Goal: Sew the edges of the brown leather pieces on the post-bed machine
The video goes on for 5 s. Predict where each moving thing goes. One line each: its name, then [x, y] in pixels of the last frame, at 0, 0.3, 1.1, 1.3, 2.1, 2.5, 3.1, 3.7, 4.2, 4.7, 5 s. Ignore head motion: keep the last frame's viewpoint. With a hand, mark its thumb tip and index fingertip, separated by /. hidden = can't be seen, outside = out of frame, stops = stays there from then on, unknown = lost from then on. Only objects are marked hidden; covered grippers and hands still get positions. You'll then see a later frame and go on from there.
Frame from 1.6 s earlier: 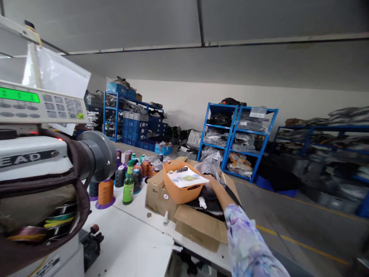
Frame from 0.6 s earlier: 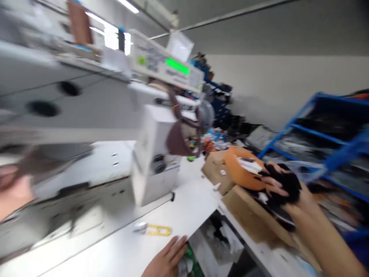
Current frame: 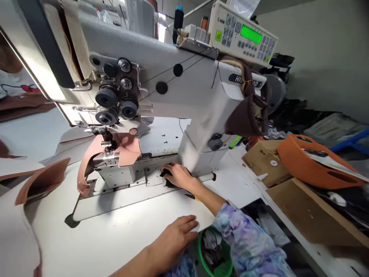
bunch of black fabric patches: [169, 175] [171, 177] [170, 177] [169, 178] [166, 172] [166, 170] [148, 169] hidden hidden hidden hidden
brown leather piece: [115, 148] [115, 148] [115, 148] [115, 148] [115, 148] [123, 155] [126, 159] stops
left hand: [190, 241]/[203, 237] [172, 220]/[169, 224] [162, 188]/[159, 183] [160, 187]/[158, 182] [130, 186]/[124, 205] [83, 166]/[94, 163] [80, 166]/[95, 160] [86, 166]/[96, 158] [87, 165]/[94, 158] [88, 162]/[95, 156] [89, 163]/[95, 155]
right hand: [165, 176]/[164, 169] [170, 178]/[164, 168] [172, 170]/[167, 170] [161, 171]/[160, 170] [163, 184]/[163, 187] [163, 181]/[161, 185] [122, 190]/[107, 185] [122, 160]/[114, 155] [123, 161]/[115, 157] [123, 158]/[111, 150] [121, 155]/[110, 148]

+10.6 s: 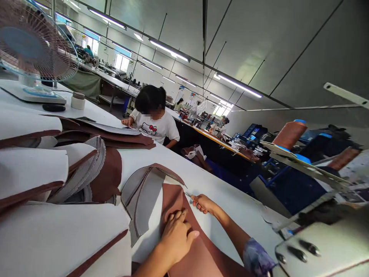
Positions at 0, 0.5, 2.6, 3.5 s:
yellow thread snips: hidden [187, 193] outside outside
brown leather piece: [193, 245] [183, 238] [197, 260] [197, 260]
grey-backed leather piece: [144, 196] [144, 196] hidden outside
left hand: [196, 231]/[191, 231] [182, 220]/[172, 193] unknown

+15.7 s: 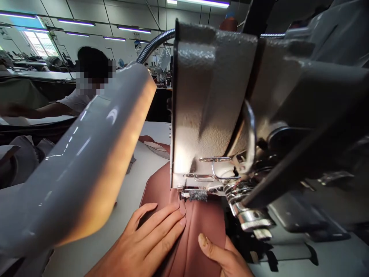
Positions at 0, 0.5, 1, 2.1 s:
brown leather piece: [190, 227] [196, 230] [198, 240] [204, 245]
left hand: outside/[184, 226] [173, 241]/[187, 220] [173, 242]/[183, 219] [178, 243]/[186, 224]
right hand: [203, 239]/[197, 221] [204, 232]/[204, 218] [206, 209]/[200, 203] [211, 212]/[207, 197]

